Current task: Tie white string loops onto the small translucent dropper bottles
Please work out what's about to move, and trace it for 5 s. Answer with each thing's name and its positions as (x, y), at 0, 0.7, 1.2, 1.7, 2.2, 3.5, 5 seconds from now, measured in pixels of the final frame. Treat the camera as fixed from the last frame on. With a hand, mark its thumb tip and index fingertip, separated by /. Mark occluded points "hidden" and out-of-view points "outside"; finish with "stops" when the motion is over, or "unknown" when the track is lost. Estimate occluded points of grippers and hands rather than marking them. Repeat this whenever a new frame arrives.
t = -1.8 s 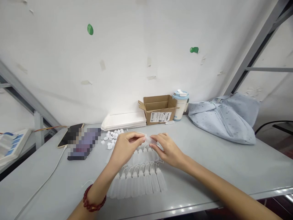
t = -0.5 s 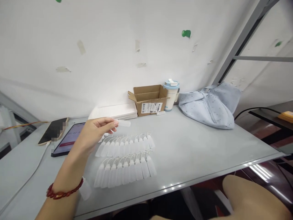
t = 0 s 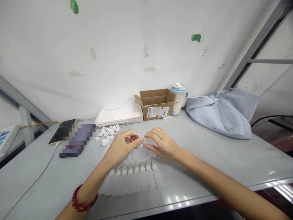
translucent dropper bottle: (146, 141) (148, 142) (149, 142) (164, 166) (165, 171) stops
translucent dropper bottle: (88, 195) (88, 195) (88, 195) (88, 195) (88, 195) (128, 155) (162, 149)
left hand: (144, 138)/(141, 142) (145, 140)/(142, 147) (148, 150)/(150, 133) (164, 175)/(164, 164) (166, 182)/(166, 172) (130, 163)/(130, 148) (119, 128)/(125, 126)
right hand: (144, 146)/(144, 139) (146, 146)/(143, 139) (150, 135)/(148, 135) (167, 158)/(166, 162) (169, 170)/(175, 172) (154, 147)/(155, 152) (161, 134)/(163, 137)

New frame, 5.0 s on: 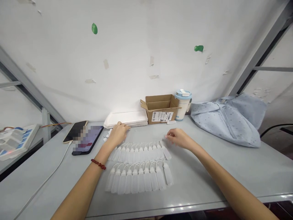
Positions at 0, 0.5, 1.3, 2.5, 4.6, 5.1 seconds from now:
translucent dropper bottle: (171, 122) (172, 123) (154, 139) (159, 135) (144, 134) (144, 134)
left hand: (125, 131)/(131, 129) (126, 128)/(131, 127) (150, 138)/(149, 142) (124, 129)/(125, 130) (141, 132)/(141, 135) (140, 133)/(141, 136)
right hand: (166, 138)/(167, 141) (175, 127)/(171, 122) (155, 142)/(153, 138) (160, 137)/(153, 132) unknown

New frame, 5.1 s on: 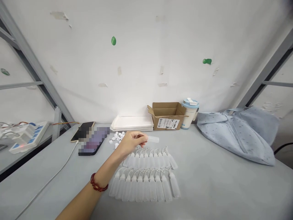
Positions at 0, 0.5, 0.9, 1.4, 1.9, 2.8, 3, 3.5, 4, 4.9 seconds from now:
translucent dropper bottle: (152, 139) (153, 139) (159, 147) (160, 150) (161, 147) stops
left hand: (148, 138)/(149, 141) (149, 137)/(149, 139) (156, 145)/(157, 148) (158, 149)/(155, 155) (157, 142)/(156, 154) (160, 147)/(157, 155) (160, 149)/(160, 147) (160, 146)/(157, 153) (159, 145)/(156, 155) (160, 144)/(156, 158)

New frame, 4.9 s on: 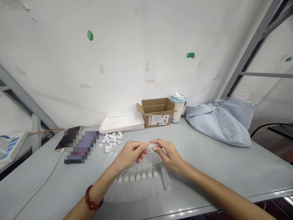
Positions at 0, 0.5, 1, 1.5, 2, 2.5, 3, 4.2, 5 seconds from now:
translucent dropper bottle: hidden hidden hidden hidden (164, 157) (166, 157) (168, 153) (152, 147) (154, 146)
translucent dropper bottle: (152, 146) (152, 145) (152, 146) (147, 141) (130, 135) (132, 136) stops
left hand: (149, 143)/(146, 157) (148, 143)/(146, 156) (149, 144)/(145, 157) (143, 142)/(139, 150) (128, 134)/(127, 137) (118, 142)/(120, 140) (120, 139)/(121, 139) (147, 145)/(146, 152) (149, 146)/(150, 149)
right hand: (154, 146)/(149, 145) (153, 143)/(150, 148) (154, 142)/(151, 149) (153, 142)/(151, 141) (161, 149)/(168, 153) (164, 153)/(172, 156) (167, 152)/(174, 157) (152, 150)/(149, 145) (153, 144)/(149, 145)

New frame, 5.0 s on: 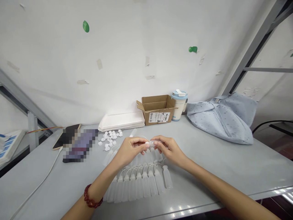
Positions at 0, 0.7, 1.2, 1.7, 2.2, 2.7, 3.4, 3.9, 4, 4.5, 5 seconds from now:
translucent dropper bottle: (155, 144) (153, 143) (153, 144) (154, 145) (155, 143) (154, 147) (154, 145) (154, 144) (154, 142) (156, 145) (139, 137)
left hand: (150, 144)/(151, 147) (149, 139)/(150, 152) (151, 143)/(150, 153) (151, 145)/(148, 156) (150, 142)/(149, 155) (150, 148)/(142, 158) (151, 145)/(147, 158) (151, 144)/(148, 156) (149, 141)/(150, 154) (151, 146)/(143, 159) (138, 138)/(132, 147)
right hand: (154, 142)/(150, 143) (155, 141)/(150, 142) (155, 141)/(151, 144) (156, 139)/(153, 148) (155, 143)/(151, 141) (154, 143)/(155, 151) (155, 142)/(152, 145) (156, 140)/(154, 145) (156, 139)/(153, 143) (155, 143)/(152, 148) (155, 141)/(156, 139)

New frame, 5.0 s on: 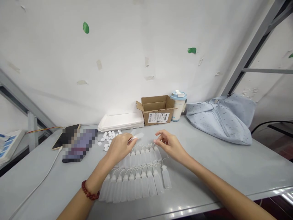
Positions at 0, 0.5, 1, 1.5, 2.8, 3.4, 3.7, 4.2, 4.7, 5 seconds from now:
translucent dropper bottle: (158, 154) (158, 154) (158, 154) (160, 151) (150, 147) (152, 150) (151, 150) (153, 148) (154, 147) (154, 143)
left hand: (137, 138)/(131, 147) (129, 138)/(127, 142) (127, 135)/(127, 139) (116, 134)/(119, 134) (146, 144)/(147, 150) (152, 148)/(149, 161) (153, 153)/(151, 155) (151, 144)/(149, 157) (153, 148)/(151, 157) (150, 142)/(148, 154)
right hand: (154, 141)/(155, 139) (157, 151)/(163, 156) (160, 153)/(165, 156) (160, 150)/(165, 150) (150, 148)/(150, 148) (152, 144)/(152, 147) (152, 143)/(152, 148) (153, 141)/(153, 145) (153, 142)/(153, 145) (153, 144)/(152, 143)

